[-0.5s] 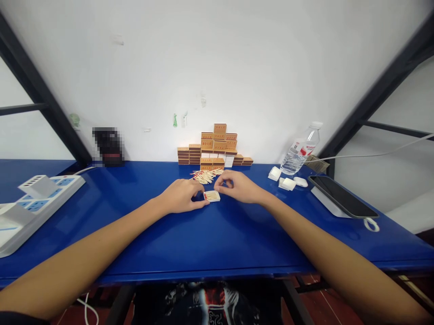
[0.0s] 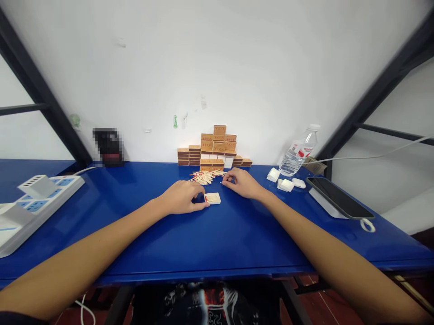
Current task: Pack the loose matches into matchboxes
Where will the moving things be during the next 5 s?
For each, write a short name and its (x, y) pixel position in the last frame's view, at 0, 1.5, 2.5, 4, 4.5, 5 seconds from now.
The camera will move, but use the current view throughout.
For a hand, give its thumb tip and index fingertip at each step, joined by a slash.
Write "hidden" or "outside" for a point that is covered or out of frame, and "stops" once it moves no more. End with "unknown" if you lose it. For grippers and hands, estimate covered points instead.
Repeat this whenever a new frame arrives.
red-tipped wooden match: (220, 181) (211, 195) hidden hidden hidden hidden
small bunch of red-tipped matches: hidden hidden (222, 174) (221, 177) (212, 193) (211, 193)
right hand: (224, 182)/(225, 184) (213, 194)/(217, 198) (227, 176)/(226, 173) (224, 178)/(226, 183) (218, 195)/(220, 197) (215, 193)/(217, 195)

